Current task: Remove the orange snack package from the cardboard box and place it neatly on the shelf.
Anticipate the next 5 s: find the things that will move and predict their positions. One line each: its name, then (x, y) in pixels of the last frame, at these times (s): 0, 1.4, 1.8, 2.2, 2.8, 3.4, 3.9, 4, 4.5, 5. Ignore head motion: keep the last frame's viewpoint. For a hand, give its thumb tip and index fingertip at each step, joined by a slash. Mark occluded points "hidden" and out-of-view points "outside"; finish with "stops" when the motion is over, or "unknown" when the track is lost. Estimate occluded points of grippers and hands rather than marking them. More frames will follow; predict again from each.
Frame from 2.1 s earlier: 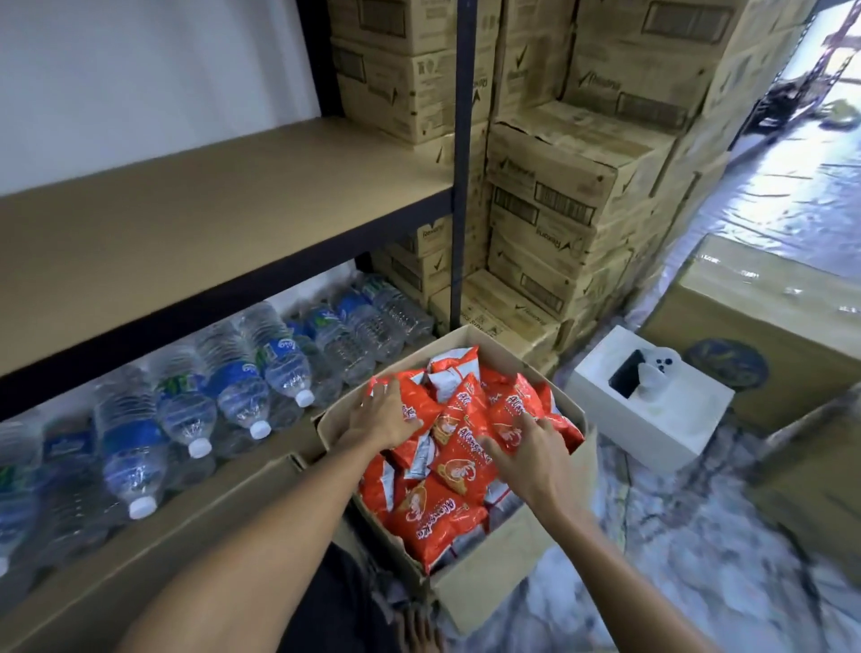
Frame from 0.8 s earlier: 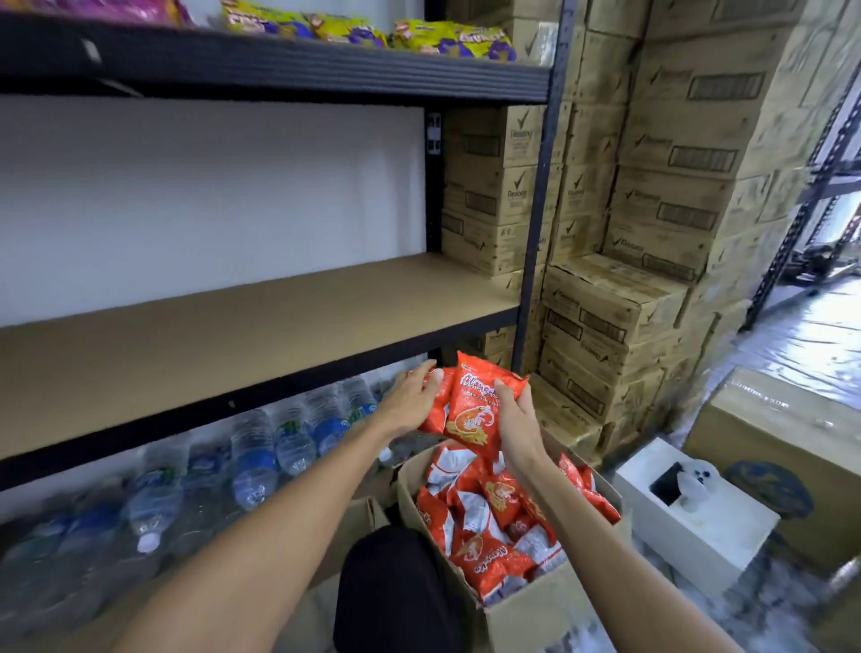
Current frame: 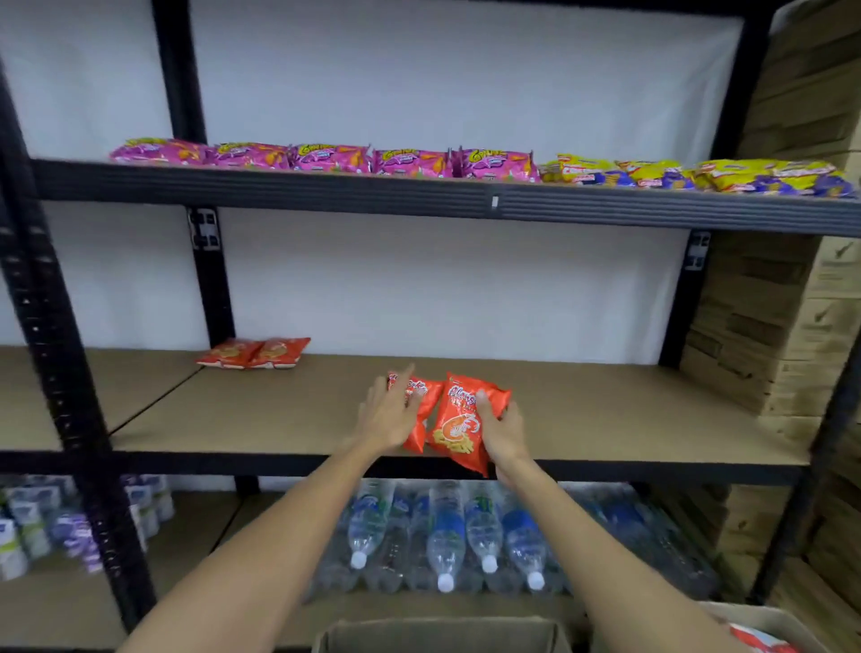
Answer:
orange snack packet: (414, 408) (371, 411) (349, 383) (335, 363) (325, 353) (326, 352) (327, 349) (327, 347) (324, 355) (324, 355)
orange snack packet: (465, 421) (418, 413) (392, 388) (371, 367) (364, 357) stops
left hand: (419, 389)/(410, 365) (375, 409)/(375, 391) (351, 386)/(346, 380) (336, 365)/(332, 360) (328, 358)/(325, 350) (331, 359)/(328, 348) (331, 357)/(328, 351) (339, 359)/(335, 353) (422, 368)/(413, 384) (580, 457)/(565, 476)
right hand: (473, 389)/(477, 404) (403, 413)/(410, 393) (383, 386)/(386, 373) (364, 368)/(368, 354) (355, 359)/(360, 354) (360, 358)/(363, 351) (363, 353)/(370, 344) (371, 352)/(376, 344) (448, 381)/(449, 383) (603, 477)/(598, 493)

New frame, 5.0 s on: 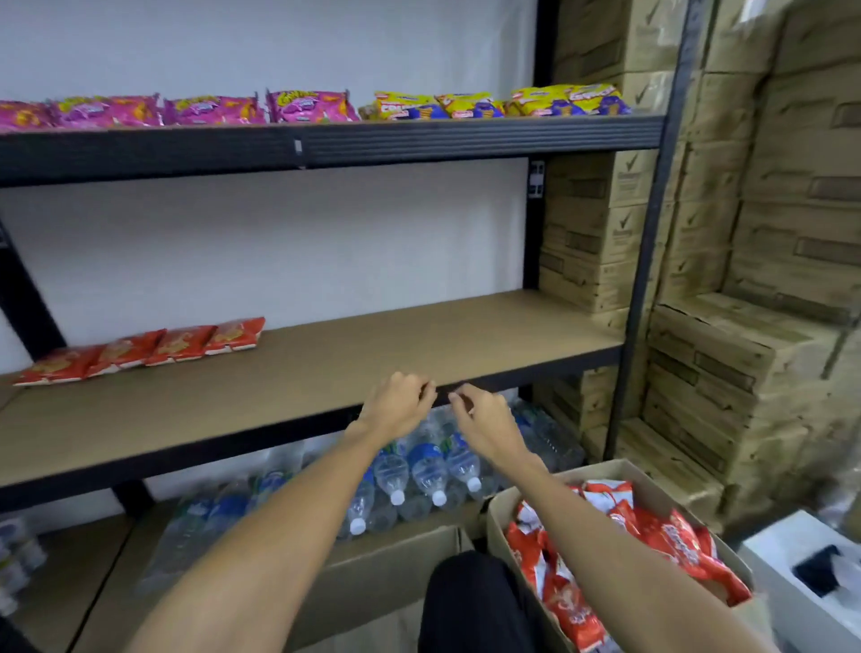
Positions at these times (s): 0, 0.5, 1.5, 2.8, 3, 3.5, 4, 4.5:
orange snack packet: hidden hidden (615, 538) (350, 357) (302, 374) (288, 384) (292, 382) (292, 368)
orange snack packet: hidden hidden (666, 562) (403, 362) (360, 373) (344, 374) (334, 371) (337, 357)
left hand: (431, 381)/(421, 401) (591, 480)/(583, 492) (617, 532)/(604, 514) (346, 345)/(333, 341) (293, 357)/(270, 355) (277, 375)/(251, 369) (287, 377)/(286, 372) (290, 366)/(292, 356)
right hand: (454, 394)/(454, 408) (641, 507)/(632, 509) (675, 550)/(709, 556) (399, 348)/(435, 327) (354, 352)/(389, 337) (345, 354)/(363, 359) (316, 362)/(335, 349) (320, 359)/(325, 345)

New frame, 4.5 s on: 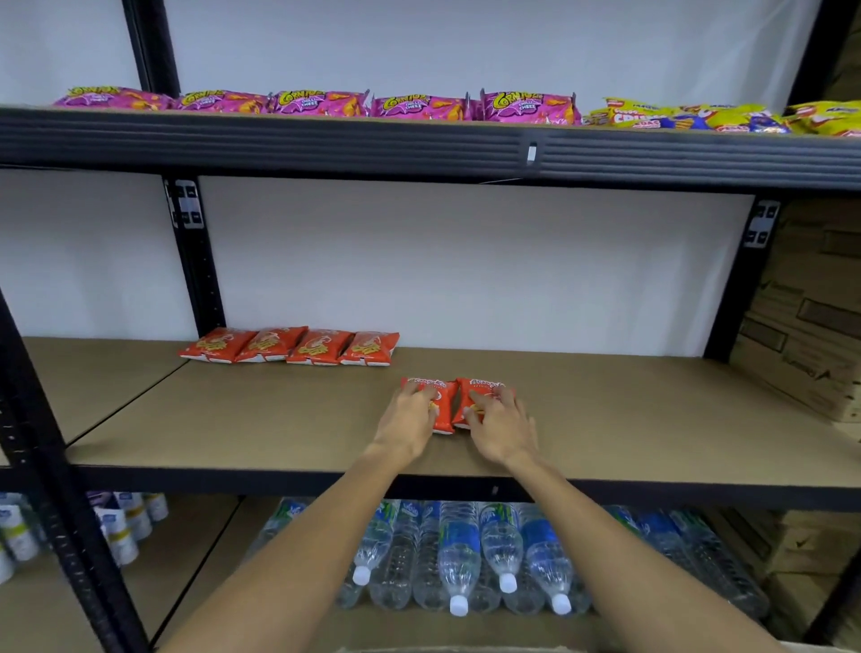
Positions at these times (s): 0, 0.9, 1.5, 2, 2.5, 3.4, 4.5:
orange snack packet: (429, 404) (422, 351) stops
orange snack packet: (479, 403) (467, 354) stops
left hand: (431, 405)/(433, 392) (422, 360)/(425, 345) (422, 356)/(423, 343) (421, 357)/(422, 344) (467, 357)/(461, 358) (749, 619)/(709, 641) outside
right hand: (468, 405)/(472, 387) (453, 356)/(454, 342) (455, 358)/(458, 351) (456, 353)/(456, 339) (493, 371)/(487, 355) outside outside

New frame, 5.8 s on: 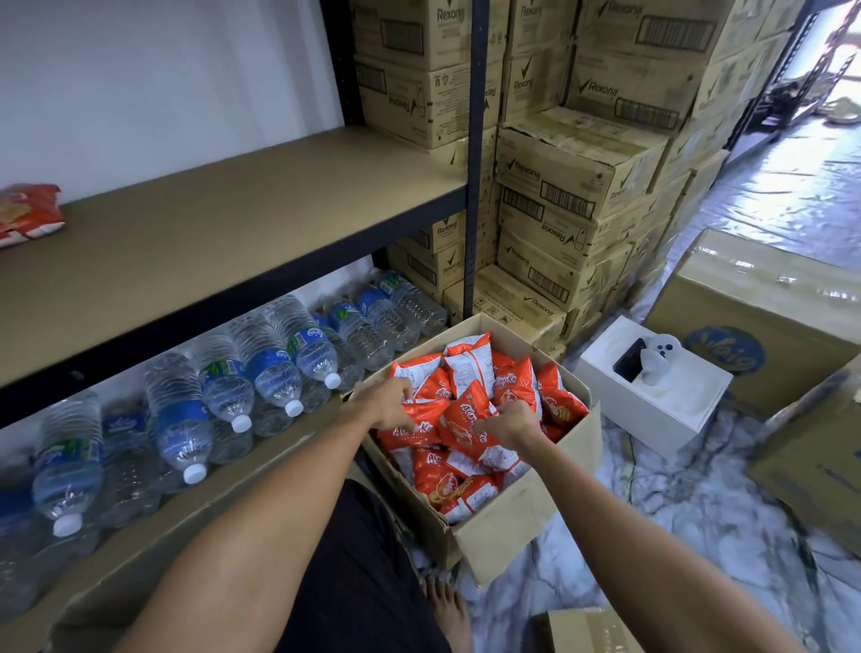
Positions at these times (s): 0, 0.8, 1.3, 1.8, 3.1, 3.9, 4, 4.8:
orange snack packet: (414, 420) (279, 307) outside outside outside outside outside outside
orange snack packet: (468, 420) (375, 292) (89, 225) outside outside outside outside outside
left hand: (417, 432)/(410, 404) (290, 287)/(246, 271) outside outside outside outside outside outside
right hand: (470, 428)/(489, 426) (373, 294)/(404, 283) (97, 213)/(137, 201) outside outside outside outside outside

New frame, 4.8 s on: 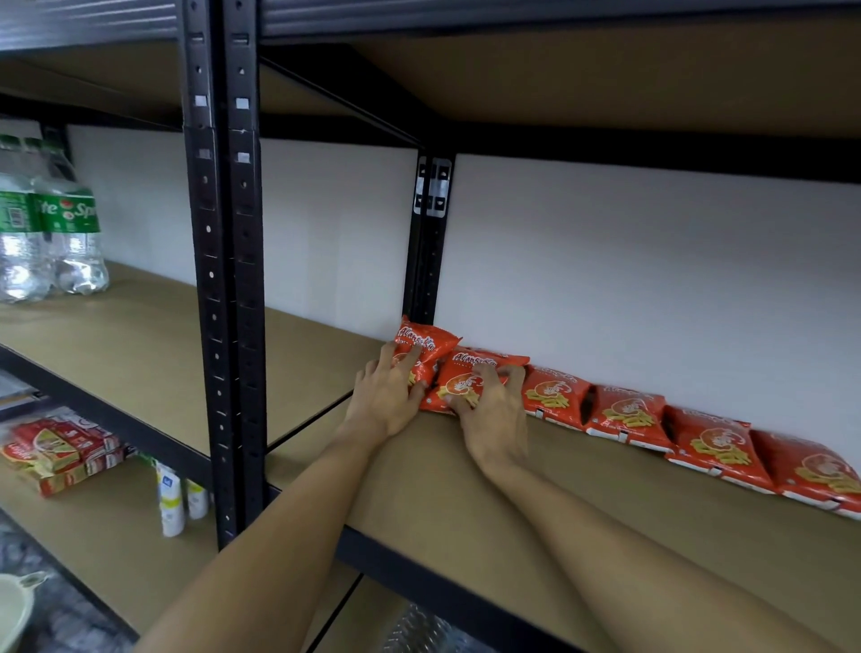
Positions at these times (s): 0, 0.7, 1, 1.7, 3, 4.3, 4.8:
orange snack packet: (474, 380) (478, 380) (479, 378) (490, 385) stops
left hand: (425, 378)/(417, 340) (424, 384)/(420, 345) (425, 386)/(418, 345) (496, 381)/(474, 360) unknown
right hand: (448, 394)/(478, 365) (454, 399)/(483, 374) (456, 400)/(485, 374) (583, 396)/(603, 376) unknown

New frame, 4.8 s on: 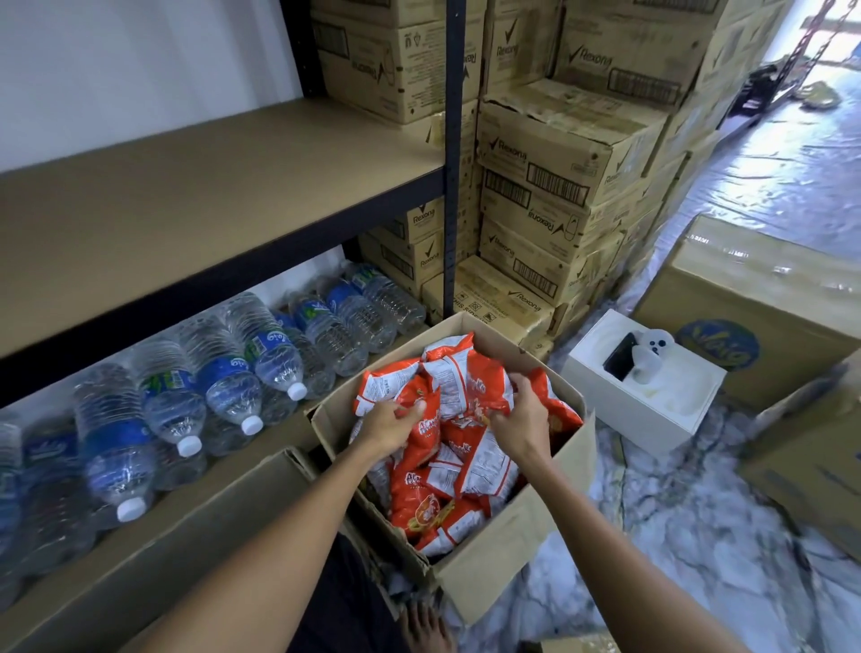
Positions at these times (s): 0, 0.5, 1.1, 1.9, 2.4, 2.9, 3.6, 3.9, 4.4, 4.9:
orange snack packet: (418, 420) (434, 404) (381, 389) outside outside outside outside outside outside outside
orange snack packet: (488, 386) (503, 383) (438, 367) (59, 332) outside outside outside outside outside outside
left hand: (426, 404)/(411, 431) (427, 393)/(413, 383) (366, 330)/(342, 332) (6, 340)/outside outside outside outside outside outside outside
right hand: (488, 408)/(500, 381) (501, 409)/(511, 376) (424, 374)/(449, 347) (89, 300)/(162, 248) outside outside outside outside outside outside

